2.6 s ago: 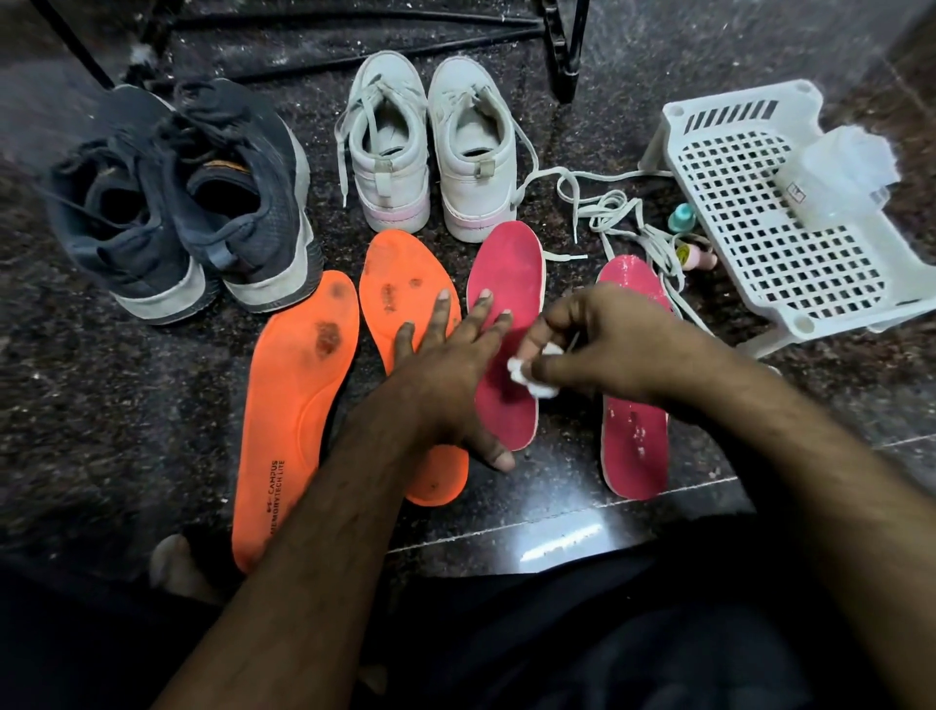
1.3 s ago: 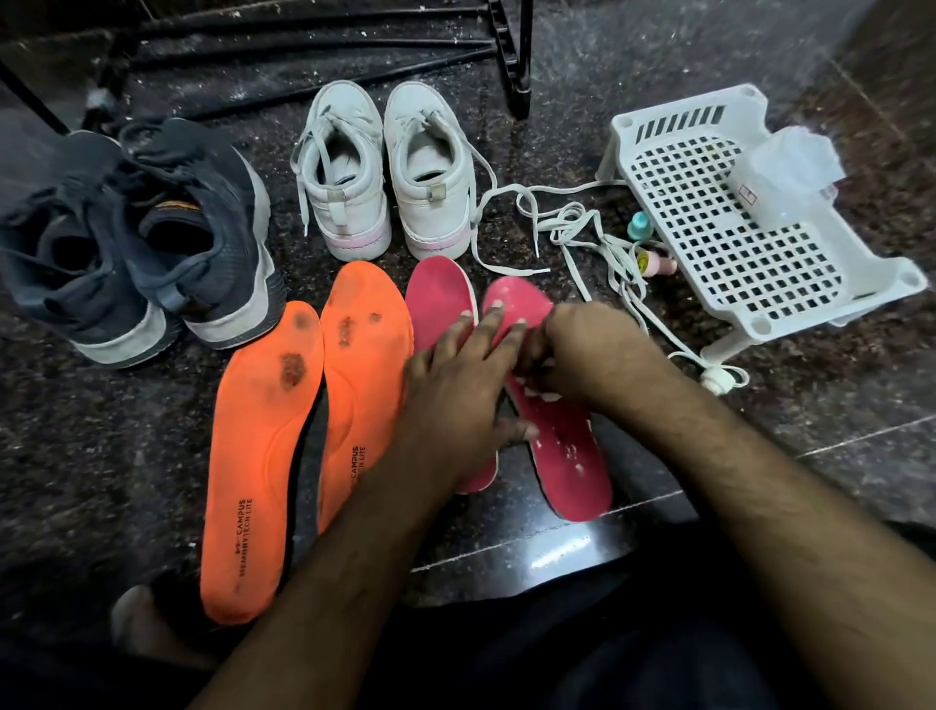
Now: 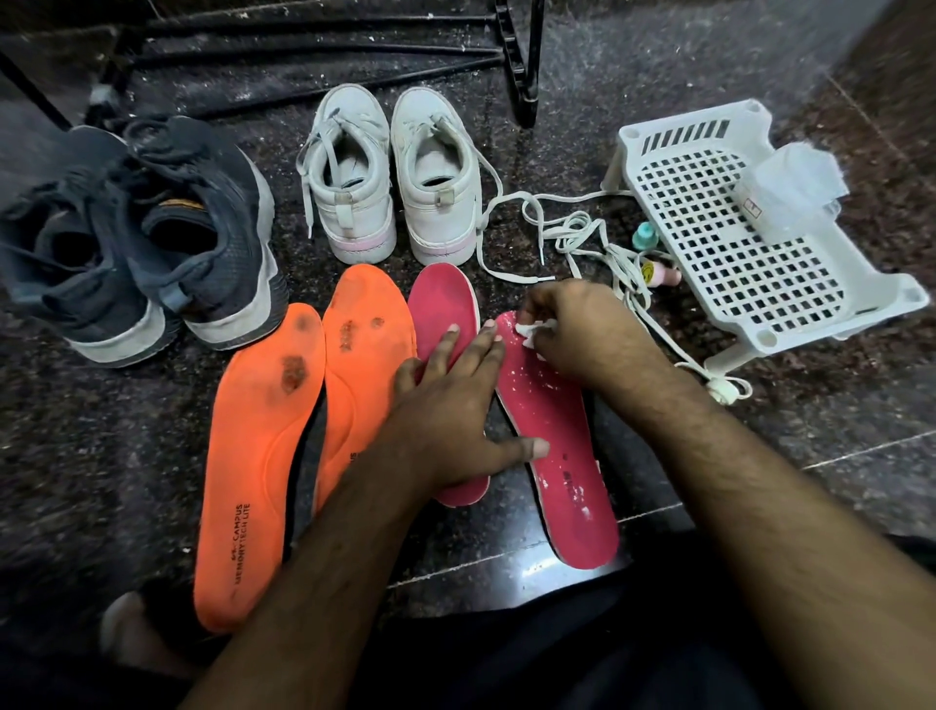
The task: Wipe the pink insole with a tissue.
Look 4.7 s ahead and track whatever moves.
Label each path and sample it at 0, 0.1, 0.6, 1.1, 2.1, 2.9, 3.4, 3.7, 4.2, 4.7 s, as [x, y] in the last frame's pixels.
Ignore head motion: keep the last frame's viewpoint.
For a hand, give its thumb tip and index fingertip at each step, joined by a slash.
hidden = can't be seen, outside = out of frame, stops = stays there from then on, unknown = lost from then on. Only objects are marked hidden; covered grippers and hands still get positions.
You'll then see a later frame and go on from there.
white tissue: [532, 332] [537, 331] [534, 311] [522, 312] [511, 335] [500, 335] [504, 325] [547, 411] [559, 401] [538, 341]
left hand: [545, 444]/[502, 332] [541, 443]/[502, 329] [542, 442]/[502, 329] [541, 443]/[501, 329] [542, 443]/[492, 338] [541, 445]/[489, 333] [544, 444]/[491, 334] [541, 448]/[491, 334] [541, 450]/[526, 342] [542, 451]/[503, 329]
right hand: [541, 332]/[523, 325] [544, 326]/[531, 306] [540, 308]/[528, 301] [523, 304]/[516, 297] [513, 328]/[501, 317] [501, 334]/[502, 331] [496, 323]/[502, 318] [545, 412]/[542, 412] [553, 403]/[557, 401] [527, 343]/[534, 344]

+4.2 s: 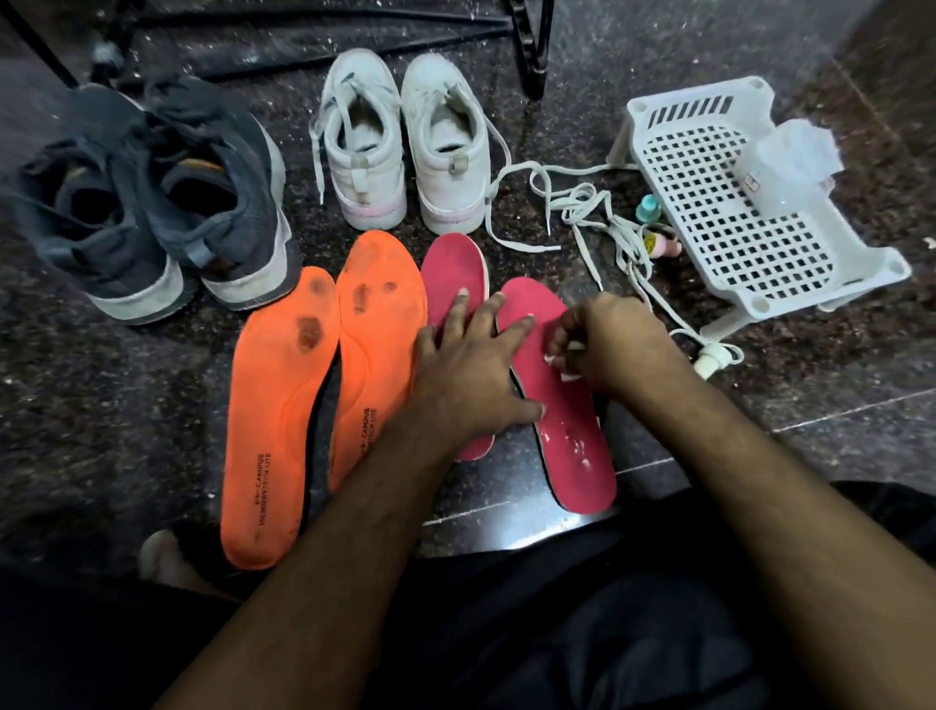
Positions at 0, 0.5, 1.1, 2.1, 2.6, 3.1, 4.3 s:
white tissue: [563, 363] [545, 306] [512, 278] [551, 336] [530, 345] [532, 386] [565, 347]
pink insole: [556, 395] [559, 394] [559, 394] [543, 346] [545, 333] [538, 326] [538, 326]
left hand: [546, 408]/[533, 307] [547, 408]/[512, 294] [540, 411]/[500, 278] [535, 398]/[534, 317] [545, 422]/[523, 305] [543, 420]/[522, 305] [545, 416]/[547, 318]
right hand: [557, 366]/[562, 363] [534, 309]/[540, 309] [513, 274]/[512, 273] [556, 339]/[540, 328] [526, 341]/[529, 332] [530, 386]/[534, 360] [561, 352]/[561, 348]

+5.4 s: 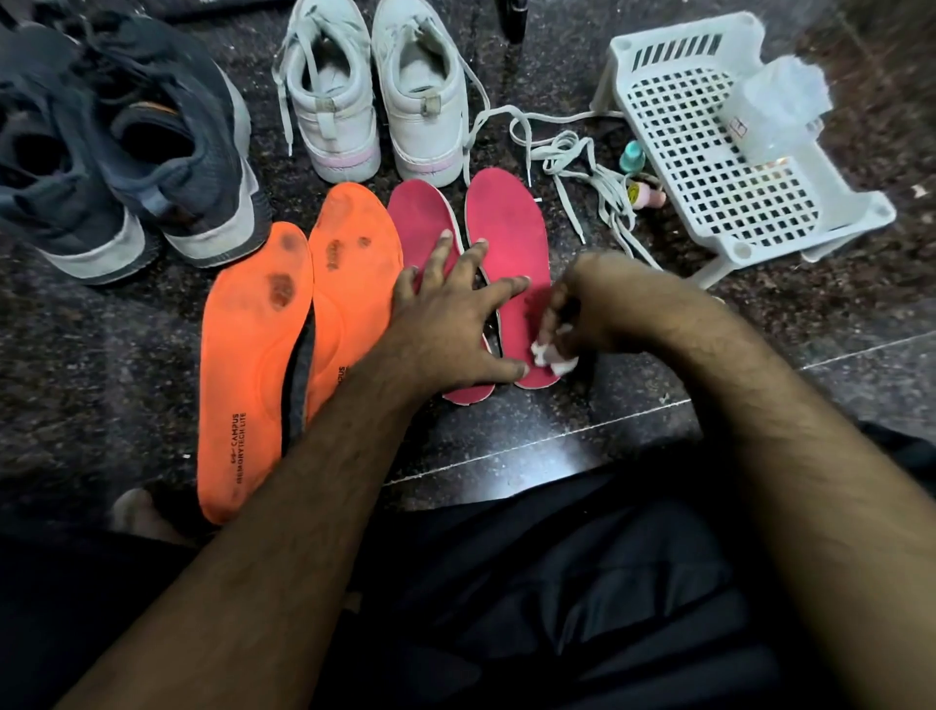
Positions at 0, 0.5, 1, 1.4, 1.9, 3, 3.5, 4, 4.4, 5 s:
white tissue: [553, 359] [560, 366] [547, 363] [536, 286] [544, 273] [554, 238] [534, 255] [548, 249] [543, 261] [550, 246]
pink insole: [518, 280] [516, 279] [515, 278] [518, 279] [521, 299] [531, 343] stops
left hand: [524, 372]/[528, 274] [525, 370]/[527, 273] [524, 370]/[514, 263] [525, 369]/[513, 264] [523, 363]/[515, 292] [515, 393]/[507, 268] stops
right hand: [550, 356]/[543, 340] [559, 369]/[553, 354] [541, 369]/[535, 351] [526, 294]/[532, 282] [532, 271]/[541, 268] [551, 242]/[550, 242] [533, 260]/[530, 259] [552, 250]/[536, 249] [543, 262]/[532, 263] [554, 244]/[538, 240]

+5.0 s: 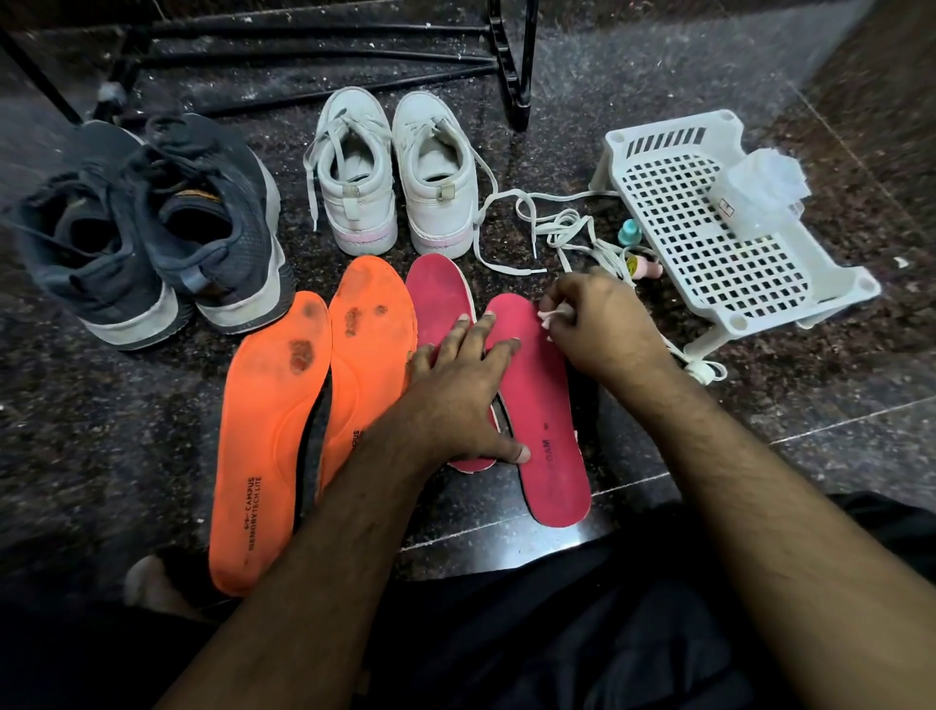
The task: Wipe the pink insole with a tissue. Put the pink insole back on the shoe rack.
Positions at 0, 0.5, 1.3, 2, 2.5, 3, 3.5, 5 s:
white tissue: [556, 315] [535, 333] [535, 331] [531, 329] [563, 309] [510, 317] [511, 312] [798, 202]
pink insole: [541, 410] [539, 409] [540, 410] [539, 410] [533, 372] [536, 362] stops
left hand: [526, 457]/[516, 334] [528, 456]/[515, 333] [527, 455]/[517, 332] [527, 454]/[515, 333] [526, 408]/[520, 327] [503, 317]/[489, 290] [490, 307]/[494, 298] [759, 219]/[777, 188]
right hand: [560, 313]/[544, 310] [541, 330]/[534, 332] [540, 325]/[530, 329] [536, 329]/[528, 329] [560, 312]/[553, 308] [523, 321]/[511, 297] [533, 313]/[509, 288] [861, 192]/[818, 185]

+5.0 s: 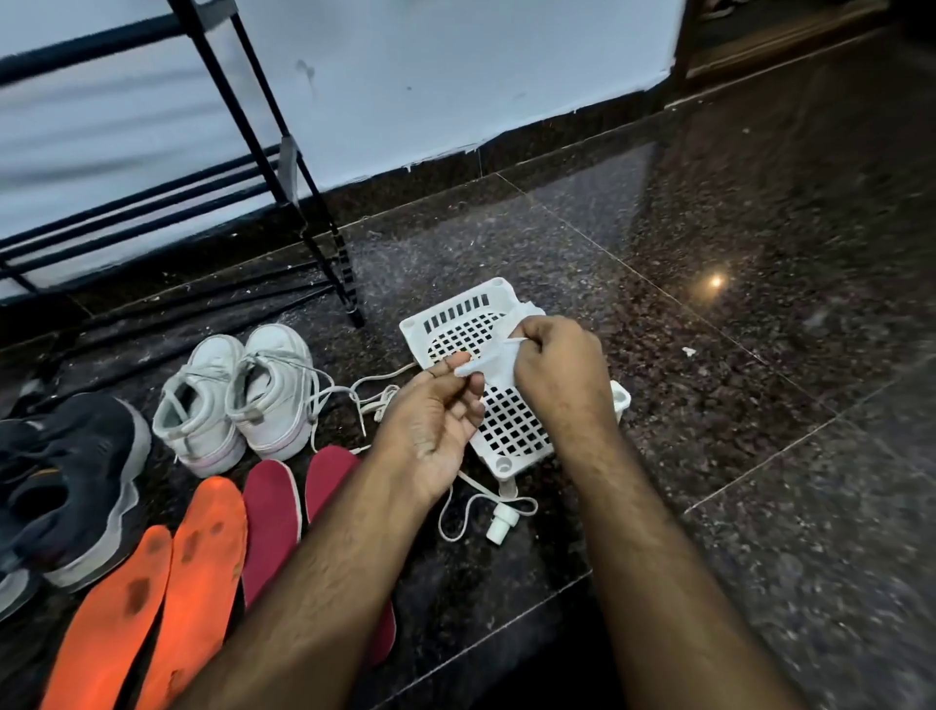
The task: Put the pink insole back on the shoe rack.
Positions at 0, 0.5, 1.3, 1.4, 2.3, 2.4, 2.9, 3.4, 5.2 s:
white tissue: [494, 362] [468, 373] [443, 364] [446, 367] [469, 368] [469, 368] [485, 365] [512, 320] [522, 342]
left hand: [470, 382]/[473, 357] [447, 356]/[448, 360] [430, 334]/[418, 335] [431, 345]/[410, 340] [467, 354]/[454, 331] [465, 358]/[441, 329] [479, 340]/[450, 316] [495, 317]/[477, 303] [506, 332]/[526, 313]
right hand: [535, 344]/[509, 344] [502, 341]/[503, 378] [447, 348]/[449, 327] [447, 346]/[442, 327] [472, 346]/[447, 331] [476, 350]/[453, 327] [495, 344]/[490, 329] [498, 326]/[522, 302] unknown

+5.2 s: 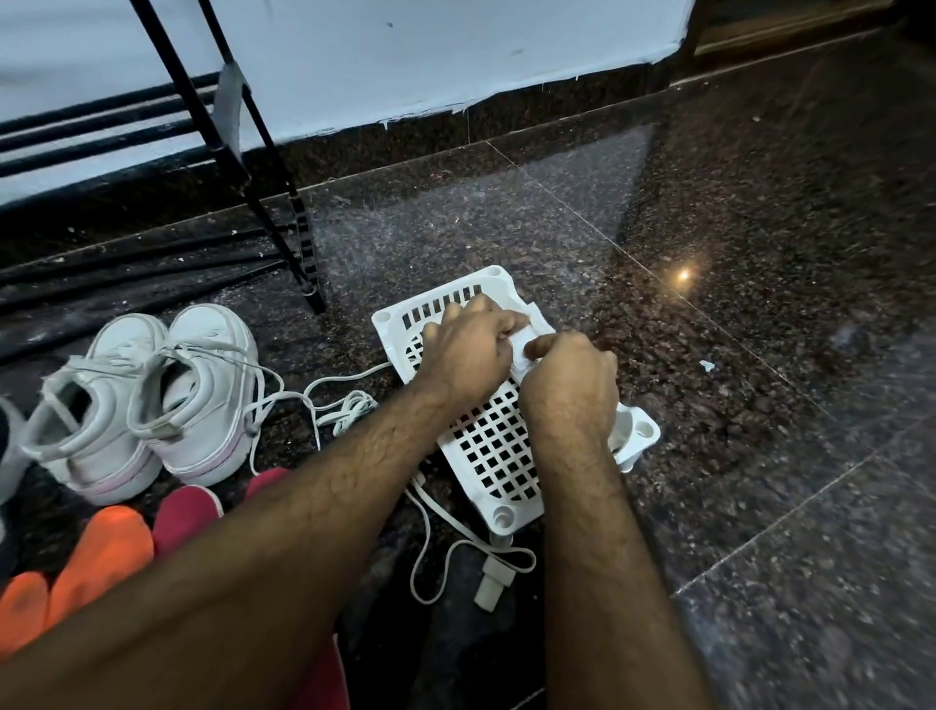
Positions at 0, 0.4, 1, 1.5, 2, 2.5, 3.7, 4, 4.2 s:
pink insole: [183, 542] [183, 542] [183, 542] [183, 542] [183, 542] [222, 600] [260, 621] [241, 607] [242, 611]
left hand: [503, 335]/[528, 312] [502, 341]/[532, 315] [487, 326]/[512, 304] [372, 421]/[383, 385] [157, 672]/[175, 606] outside/[126, 709] [178, 709]/outside [135, 690]/[153, 671] [135, 689]/[146, 683]

